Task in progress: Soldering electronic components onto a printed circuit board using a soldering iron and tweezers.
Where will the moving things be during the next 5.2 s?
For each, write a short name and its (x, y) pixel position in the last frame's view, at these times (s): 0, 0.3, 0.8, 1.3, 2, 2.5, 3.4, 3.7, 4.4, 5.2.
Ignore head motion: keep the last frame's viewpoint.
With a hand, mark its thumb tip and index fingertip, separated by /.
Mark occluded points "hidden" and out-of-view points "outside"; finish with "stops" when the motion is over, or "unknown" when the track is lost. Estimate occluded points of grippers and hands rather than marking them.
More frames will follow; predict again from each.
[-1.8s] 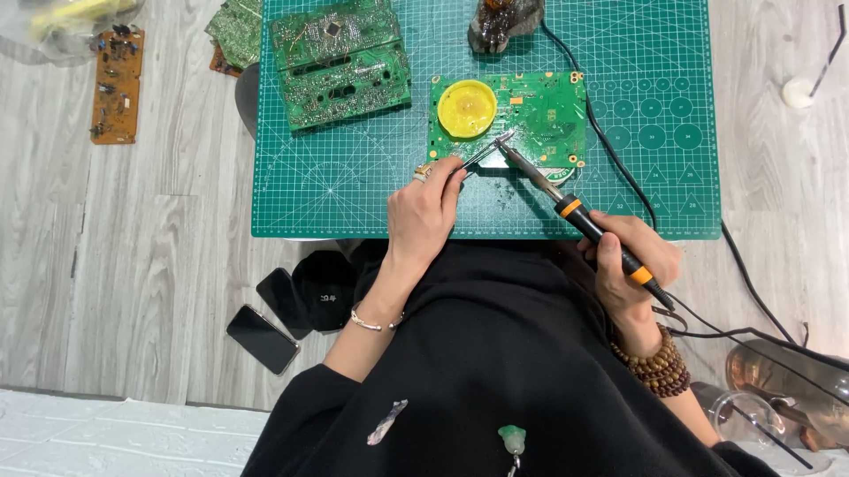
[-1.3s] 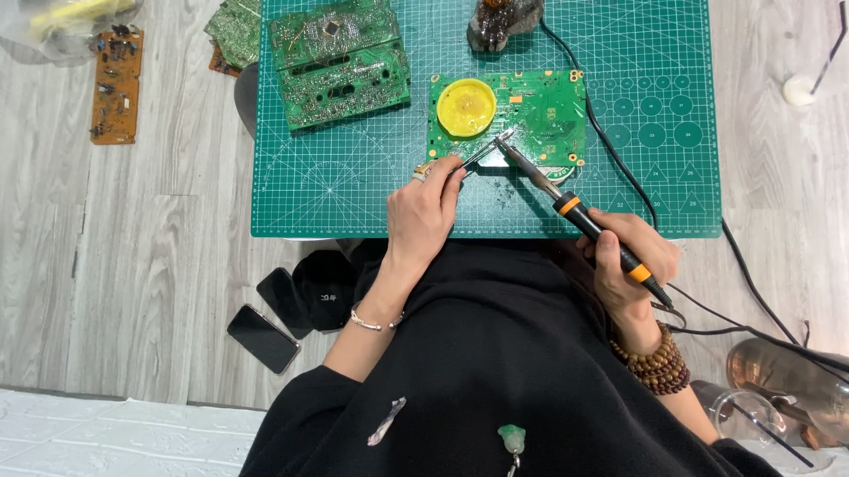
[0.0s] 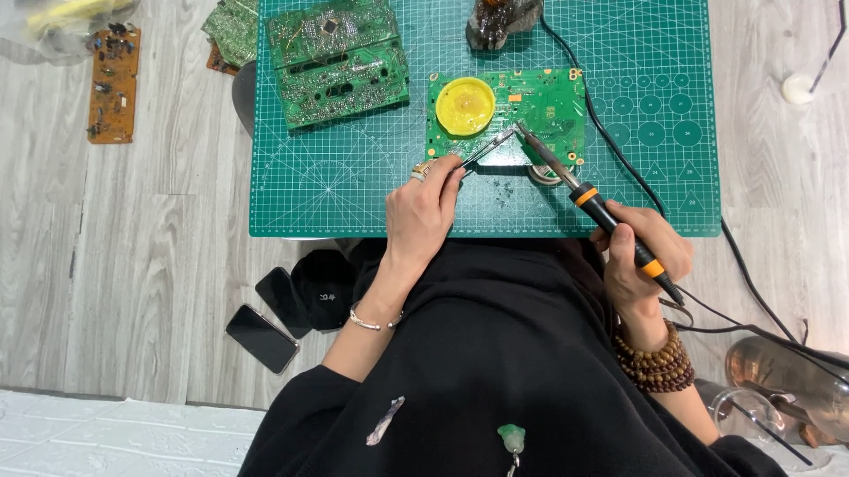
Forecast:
black and orange soldering iron: (597, 211) (593, 214) (635, 200) (656, 191) (658, 184) (659, 187) (686, 36) (650, 8) (662, 11) (699, 19)
metal tweezers: (476, 155) (476, 156) (465, 153) (460, 154) stops
left hand: (462, 170)/(461, 162) (460, 171)/(462, 162) (446, 174)/(446, 167) (442, 178)/(441, 168) (445, 175)/(441, 166) (445, 169)/(444, 168) (450, 171)/(444, 160) (450, 173)/(444, 159) (450, 170)/(444, 158) (444, 178)/(437, 159)
right hand: (619, 221)/(605, 207) (614, 223)/(601, 209) (631, 201)/(605, 187) (630, 189)/(608, 173) (633, 179)/(612, 167) (645, 179)/(618, 167) (716, 25)/(662, 34) outside/(636, 21) outside/(639, 31) outside

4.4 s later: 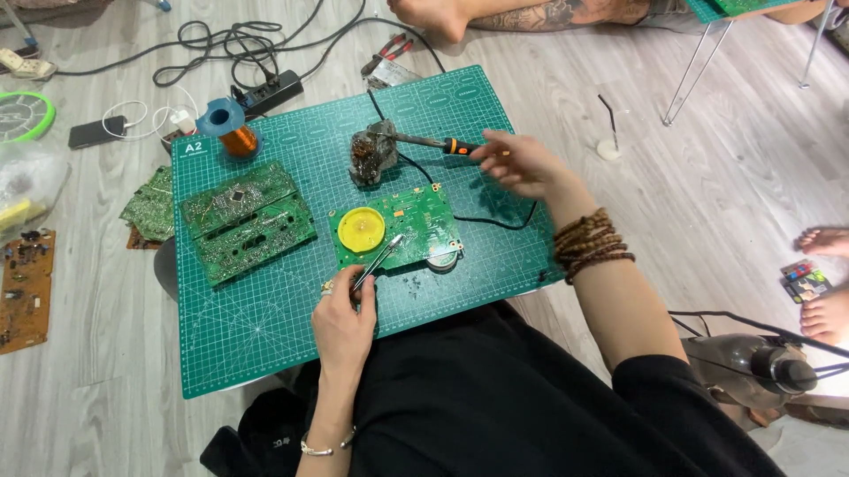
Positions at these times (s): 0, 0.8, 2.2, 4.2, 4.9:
left hand: (370, 278)/(363, 270) (366, 286)/(357, 272) (359, 295)/(352, 271) (441, 387)/(441, 348) (425, 365)/(430, 341)
right hand: (486, 131)/(479, 154) (733, 110)/(704, 105) (721, 98)/(695, 97) (721, 112)/(711, 111) (708, 119)/(697, 118)

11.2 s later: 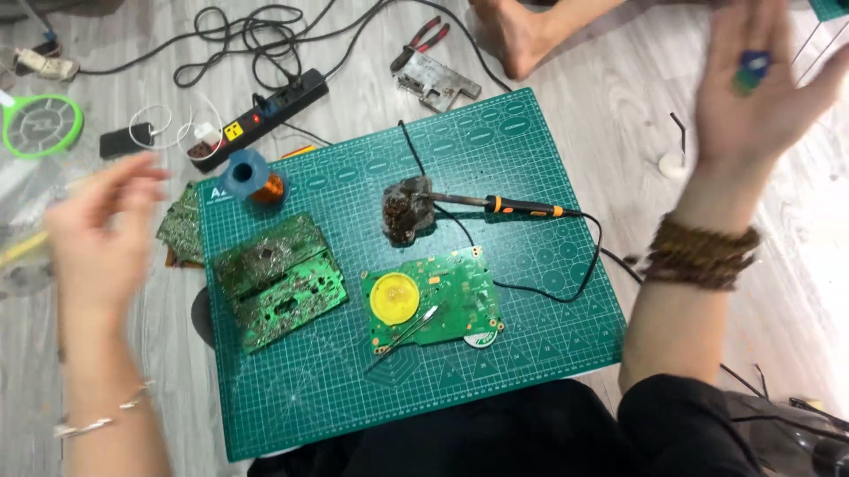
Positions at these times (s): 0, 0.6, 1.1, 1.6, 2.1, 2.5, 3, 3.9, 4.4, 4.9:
blue SD card shell: (755, 62) (500, 212) (490, 246) (503, 274) (519, 275) (537, 274) (547, 283) (528, 220) (535, 247) (517, 237)
small green memory chip board: (746, 81) (501, 239) (473, 269) (467, 283) (485, 298) (500, 302) (501, 306) (481, 289) (475, 270) (456, 261)
left hand: (149, 185)/(152, 160) (495, 255)/(489, 212) (461, 275)/(470, 281) (449, 276)/(456, 294) (466, 282)/(470, 295) (488, 315)/(475, 290) (492, 319)/(478, 286) (488, 302)/(460, 277) (489, 289)/(450, 265) (471, 276)/(425, 255)
right hand: outside (572, 158)/(475, 129) (509, 216)/(457, 177) (493, 281)/(461, 267) (503, 310)/(491, 277) (515, 317)/(508, 283) (519, 326)/(515, 281) (520, 218)/(515, 169) (531, 227)/(500, 219) (480, 265)/(479, 264)

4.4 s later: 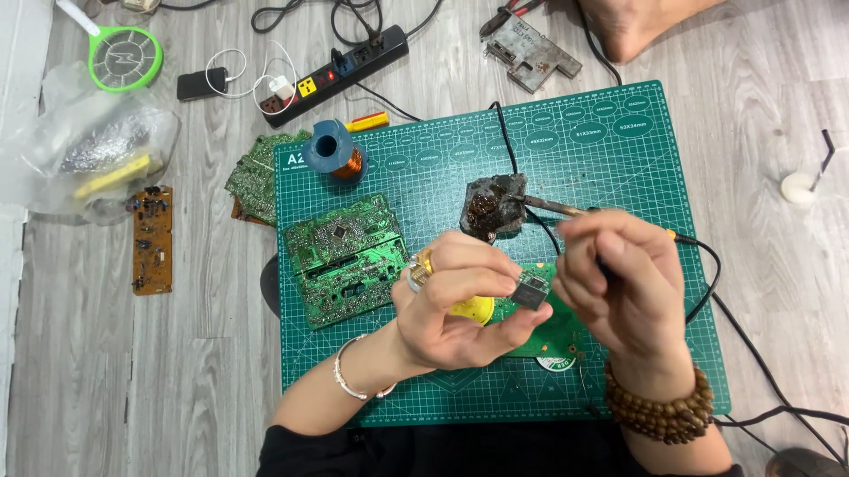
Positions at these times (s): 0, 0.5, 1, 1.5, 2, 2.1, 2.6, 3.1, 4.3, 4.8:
blue SD card shell: (604, 265) (588, 259) (568, 224) (551, 192) (551, 209) (549, 206) (564, 190) (543, 183) (543, 227) (544, 237)
small green memory chip board: (531, 290) (510, 281) (511, 291) (500, 260) (519, 255) (517, 256) (510, 260) (506, 263) (481, 224) (496, 242)
left hand: (544, 310)/(503, 285) (527, 299)/(477, 274) (528, 304)/(494, 271) (511, 276)/(483, 242) (522, 284)/(510, 237) (518, 285)/(507, 240) (512, 292)/(497, 239) (510, 294)/(492, 244) (466, 245)/(468, 237) (476, 256)/(468, 239)
right hand: (601, 240)/(564, 227) (537, 286)/(537, 285) (570, 251)/(540, 220) (606, 157)/(530, 80) (554, 225)/(546, 88) (548, 227)/(545, 93) (562, 218)/(552, 160) (557, 196)/(532, 121) (524, 258)/(518, 208) (503, 276)/(535, 198)

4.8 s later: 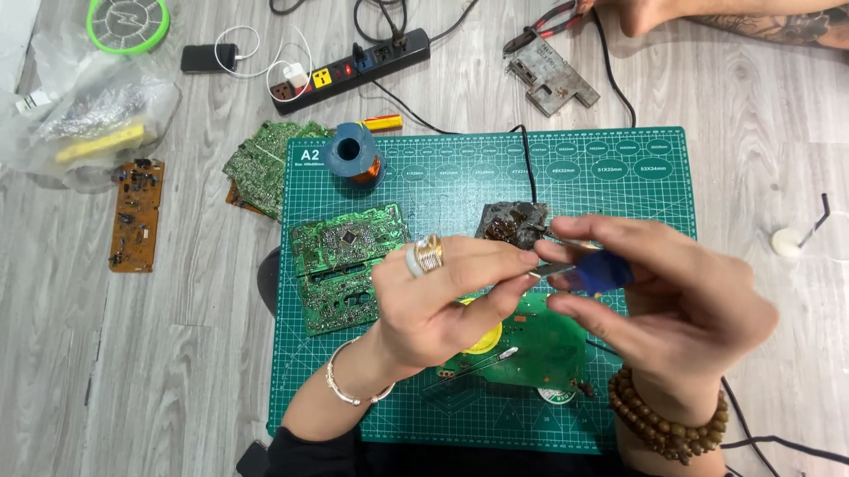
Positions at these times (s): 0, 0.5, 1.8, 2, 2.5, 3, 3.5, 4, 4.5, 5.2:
blue SD card shell: (601, 270) (587, 267) (570, 282) (568, 284) (564, 290) (556, 279) (548, 265) (551, 262) (561, 248) outside
small green memory chip board: (550, 269) (546, 281) (555, 280) (552, 286) (548, 291) hidden hidden hidden hidden hidden
left hand: (526, 280)/(526, 264) (523, 269)/(534, 272) (539, 299)/(536, 285) (536, 300)/(534, 295) (539, 313)/(539, 298) (527, 291)/(524, 285) (535, 302)/(530, 268) (530, 300)/(528, 264) (510, 273)/(530, 252) (466, 288)/(486, 276)
right hand: (547, 303)/(600, 229) (540, 296)/(564, 279) (567, 271)/(580, 255) (565, 258)/(565, 232) (559, 261)/(552, 236) (580, 273)/(564, 261) (574, 262)/(566, 264) (578, 255)/(569, 261) (581, 248)/(576, 248) outside

